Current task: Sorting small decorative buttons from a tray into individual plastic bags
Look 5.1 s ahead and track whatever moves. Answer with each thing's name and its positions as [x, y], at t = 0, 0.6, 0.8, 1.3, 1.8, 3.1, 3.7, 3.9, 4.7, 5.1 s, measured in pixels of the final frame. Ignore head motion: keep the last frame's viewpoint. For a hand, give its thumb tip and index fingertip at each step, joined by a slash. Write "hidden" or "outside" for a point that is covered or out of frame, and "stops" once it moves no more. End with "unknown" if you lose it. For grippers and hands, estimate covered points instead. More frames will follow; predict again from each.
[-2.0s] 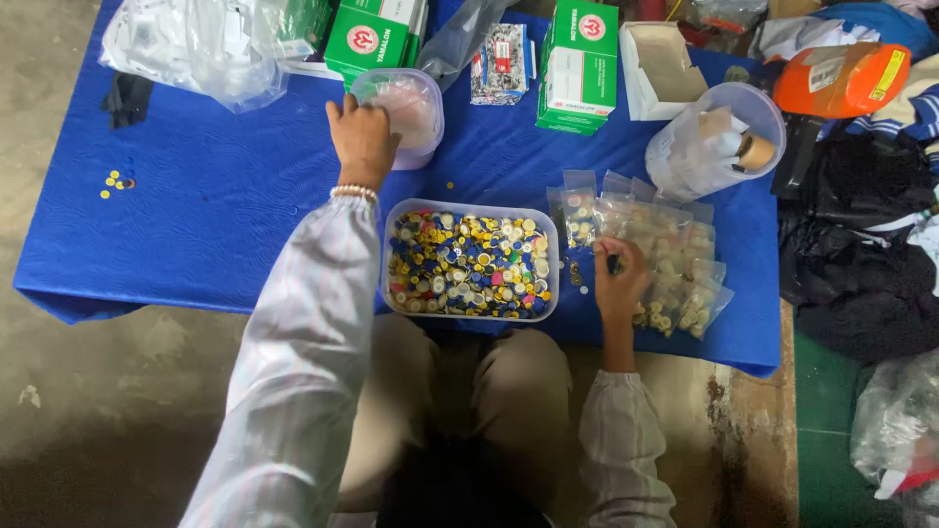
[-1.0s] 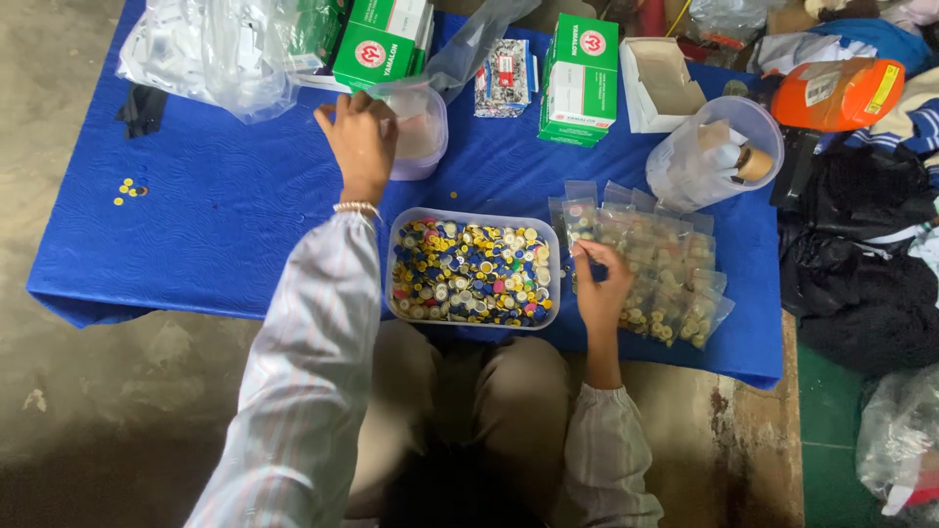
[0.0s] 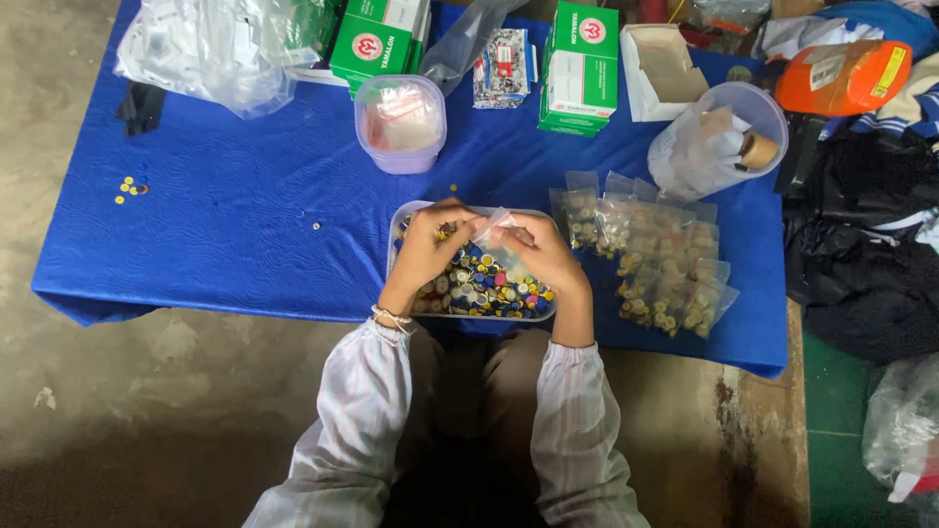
small clear zip bag: [496, 229] [483, 208] [473, 201] [474, 208] [488, 210] [478, 228] [412, 186] [415, 185] [461, 229] [468, 234]
left hand: [479, 223]/[486, 223] [478, 229]/[480, 221] [483, 234]/[484, 229] [483, 240]/[474, 240] [485, 247]/[474, 238] [486, 243]/[485, 224] [438, 198]/[390, 153] [438, 199]/[398, 160] [464, 246]/[463, 216] [476, 248]/[479, 226]
right hand: [494, 234]/[486, 228] [487, 218]/[494, 216] [483, 223]/[481, 220] [492, 229]/[485, 220] [497, 225]/[490, 216] [499, 228]/[485, 222] [446, 279]/[442, 271] [437, 284]/[437, 275] [482, 230]/[481, 220] [482, 229]/[483, 223]

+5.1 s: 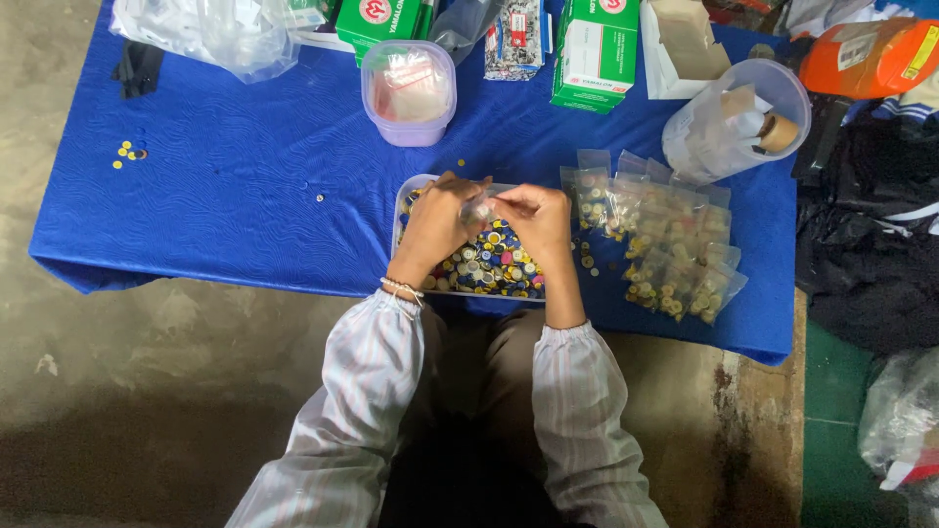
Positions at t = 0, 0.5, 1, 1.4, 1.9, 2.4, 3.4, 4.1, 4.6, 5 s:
small clear zip bag: [478, 208] [461, 176] [473, 189] [469, 194] [481, 211] [474, 212] [505, 200] [487, 201] [452, 174] [450, 177]
left hand: [486, 223]/[489, 200] [483, 198]/[457, 141] [494, 211]/[474, 153] [479, 215]/[475, 161] [484, 235]/[484, 198] [484, 230]/[482, 202] [495, 216]/[498, 194] [487, 213]/[486, 191] [463, 187]/[449, 149] [464, 192]/[450, 156]
right hand: [492, 204]/[494, 197] [488, 236]/[488, 225] [474, 259]/[472, 251] [480, 247]/[483, 235] [499, 204]/[505, 193] [496, 206]/[484, 191] [530, 194]/[520, 189] [516, 193]/[509, 178] [455, 266]/[453, 249] [460, 258]/[455, 253]

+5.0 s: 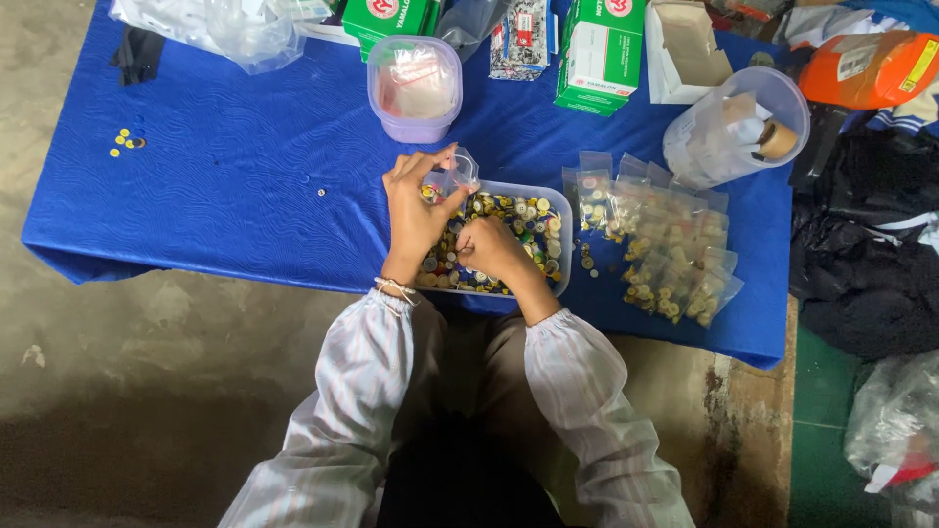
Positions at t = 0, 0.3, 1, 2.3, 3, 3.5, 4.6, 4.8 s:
small clear zip bag: [456, 173] [460, 182] [490, 207] [506, 182] [493, 191] [452, 164] [495, 206] [498, 205]
left hand: [470, 189]/[457, 153] [473, 196]/[465, 162] [490, 226]/[493, 198] [488, 206]/[498, 180] [510, 199]/[497, 168] [474, 176]/[445, 141] [500, 225]/[502, 191] [503, 222]/[502, 184]
right hand: [461, 256]/[456, 250] [498, 226]/[489, 210] [503, 200]/[505, 185] [536, 186]/[533, 177] [513, 187]/[506, 179] [454, 242]/[451, 238] [501, 209]/[504, 196] [512, 201]/[507, 194]

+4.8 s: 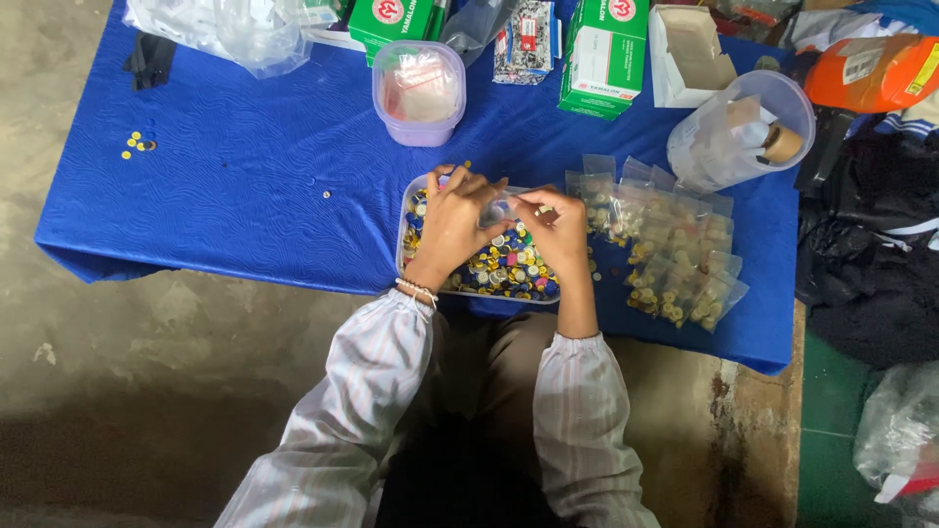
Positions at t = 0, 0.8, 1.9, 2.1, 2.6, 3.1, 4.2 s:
small clear zip bag: [500, 208] [509, 189] [501, 180] [498, 177] [530, 206] [536, 193] [502, 206]
left hand: [505, 225]/[504, 187] [499, 220]/[506, 210] [504, 226]/[504, 200] [501, 223]/[493, 211] [521, 218]/[520, 196] [507, 215]/[510, 212] [499, 205]/[502, 201]
right hand: [514, 204]/[509, 198] [525, 198]/[541, 166] [516, 206]/[515, 197] [512, 207]/[511, 198] [542, 191]/[533, 183] [539, 195]/[511, 182] [514, 205]/[514, 196]

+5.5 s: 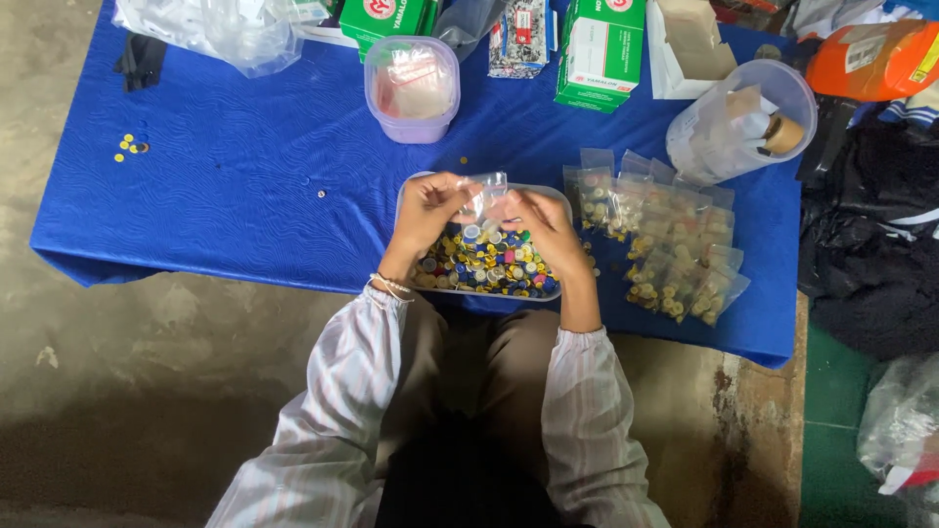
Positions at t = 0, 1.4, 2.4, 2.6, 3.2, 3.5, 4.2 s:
small clear zip bag: [481, 201] [505, 206] [603, 223] stops
left hand: [474, 194]/[479, 183] [493, 197]/[499, 206] [475, 186]/[481, 172] [469, 185]/[475, 171] [425, 103]/[380, 75] [412, 108]/[386, 93] [414, 93]/[421, 96]
right hand: [507, 196]/[493, 199] [517, 193]/[510, 200] [622, 231]/[627, 229] [621, 233]/[638, 224] [617, 265]/[620, 265] [625, 269]/[628, 269] [604, 231]/[605, 227]

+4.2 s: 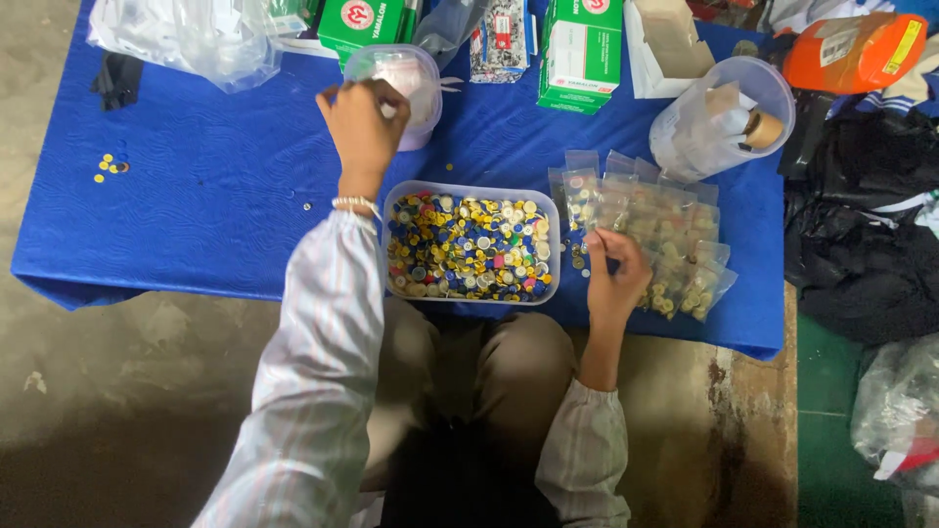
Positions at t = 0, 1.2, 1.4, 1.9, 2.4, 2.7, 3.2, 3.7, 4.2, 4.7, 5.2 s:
small clear zip bag: [411, 88] [497, 224] [496, 224] [474, 203] [474, 205] [462, 208] [480, 223] [476, 213] [477, 218] [465, 205] [445, 200]
left hand: [398, 104]/[404, 107] [477, 196]/[487, 199] [474, 213]/[478, 218] [486, 210]/[491, 207] [478, 211]/[476, 219] [470, 217]/[460, 222] [472, 227]/[470, 228] [476, 226]/[466, 231] [479, 236]/[473, 217] [469, 223]/[461, 199] [460, 220]/[446, 181]
right hand: [592, 236]/[593, 231] [515, 219]/[509, 208] [515, 218]/[509, 204] [481, 221]/[481, 211] [486, 218]/[479, 211] [490, 216]/[487, 212] [482, 227]/[479, 219] [495, 218]/[481, 218] [479, 223]/[480, 208] [502, 201]/[514, 198] [466, 289]/[464, 267]

